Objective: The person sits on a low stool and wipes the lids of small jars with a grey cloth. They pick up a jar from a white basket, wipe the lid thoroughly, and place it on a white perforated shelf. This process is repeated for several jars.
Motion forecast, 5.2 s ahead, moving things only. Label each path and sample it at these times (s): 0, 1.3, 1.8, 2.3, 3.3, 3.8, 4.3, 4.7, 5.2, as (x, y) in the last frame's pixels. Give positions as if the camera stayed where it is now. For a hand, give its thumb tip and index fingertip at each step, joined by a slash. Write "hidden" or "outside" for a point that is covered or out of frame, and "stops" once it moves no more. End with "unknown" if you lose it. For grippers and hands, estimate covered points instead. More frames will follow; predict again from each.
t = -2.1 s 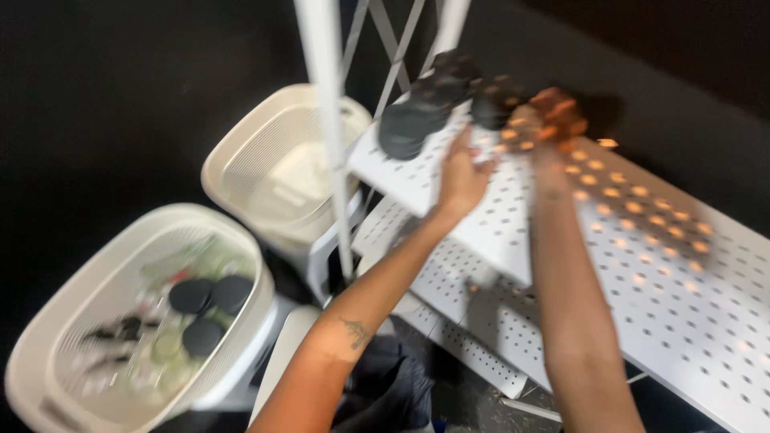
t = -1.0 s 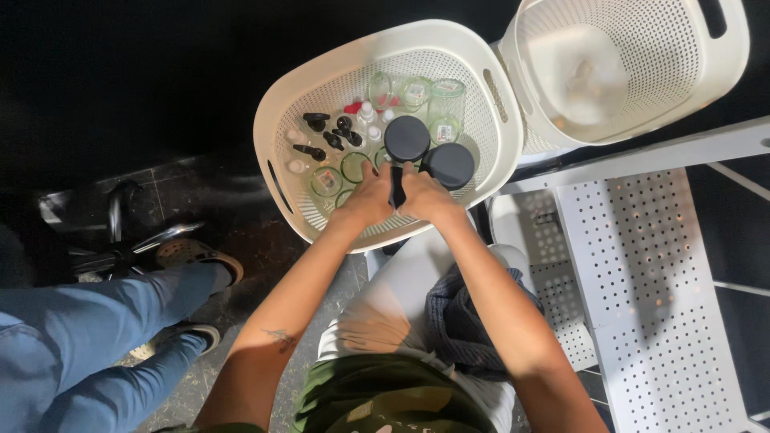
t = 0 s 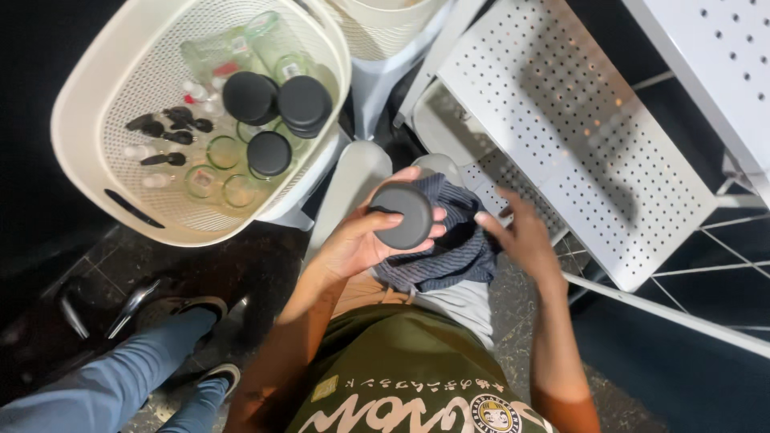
black round jar lid: (401, 215) (402, 223) (403, 218) (408, 217) (433, 222) (414, 210) (443, 228) stops
grey striped cloth: (448, 243) (456, 225) (453, 232) (451, 229) (453, 234) (444, 226) (452, 228) stops
left hand: (402, 224)/(417, 179) (390, 200)/(416, 202) (394, 197)/(413, 198) (389, 190)/(405, 181) (399, 204)/(427, 201) (428, 215)/(422, 203) (447, 234)/(446, 219) (446, 234)/(452, 222) (449, 232)/(453, 220)
right hand: (478, 222)/(499, 198) (424, 218)/(407, 190) (434, 211)/(422, 176) (440, 227)/(428, 191) (396, 256)/(375, 233) (476, 223)/(457, 193) (460, 196)/(440, 204) (452, 197)/(433, 202) (460, 202)/(438, 208)

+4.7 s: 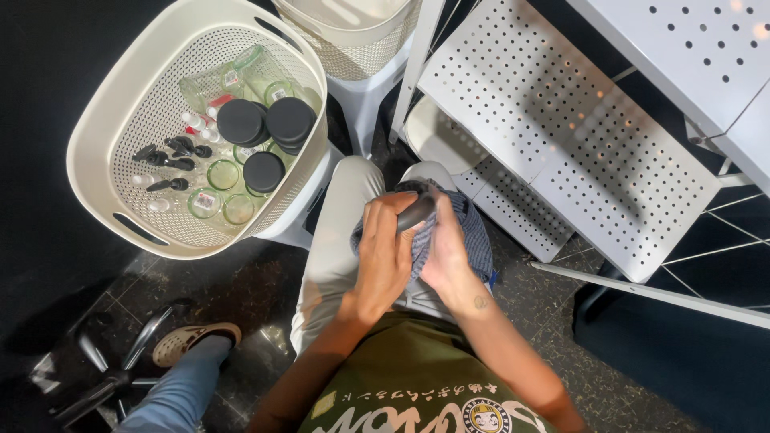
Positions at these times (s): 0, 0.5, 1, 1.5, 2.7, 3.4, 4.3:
black round jar lid: (411, 213) (411, 211) (412, 214) (411, 212) (408, 218) (413, 215) (393, 205)
left hand: (414, 221)/(419, 209) (417, 218)/(421, 207) (419, 222)/(418, 208) (415, 219)/(415, 203) (411, 225)/(415, 213) (423, 221)/(419, 208) (383, 203)/(391, 179)
right hand: (423, 189)/(408, 198) (433, 195)/(412, 202) (430, 193)/(408, 202) (446, 196)/(430, 187) (431, 210)/(405, 189) (445, 204)/(417, 185) (437, 202)/(418, 183)

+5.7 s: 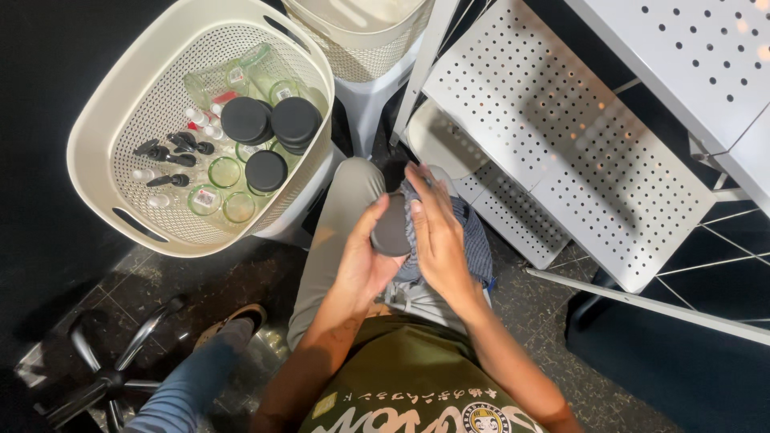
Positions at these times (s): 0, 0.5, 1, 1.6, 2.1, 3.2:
black round jar lid: (392, 226) (389, 227) (389, 228) (426, 195) (701, 16) outside
grey striped cloth: (445, 238) (443, 239) (446, 239) (442, 258) stops
left hand: (387, 200)/(402, 202) (376, 197)/(395, 212) (393, 200)/(401, 202) (405, 174)/(423, 187) (679, 90)/outside outside
right hand: (415, 211)/(407, 176) (414, 211)/(397, 186) (411, 209)/(398, 181) (452, 216)/(457, 184) (695, 36)/(726, 0) outside

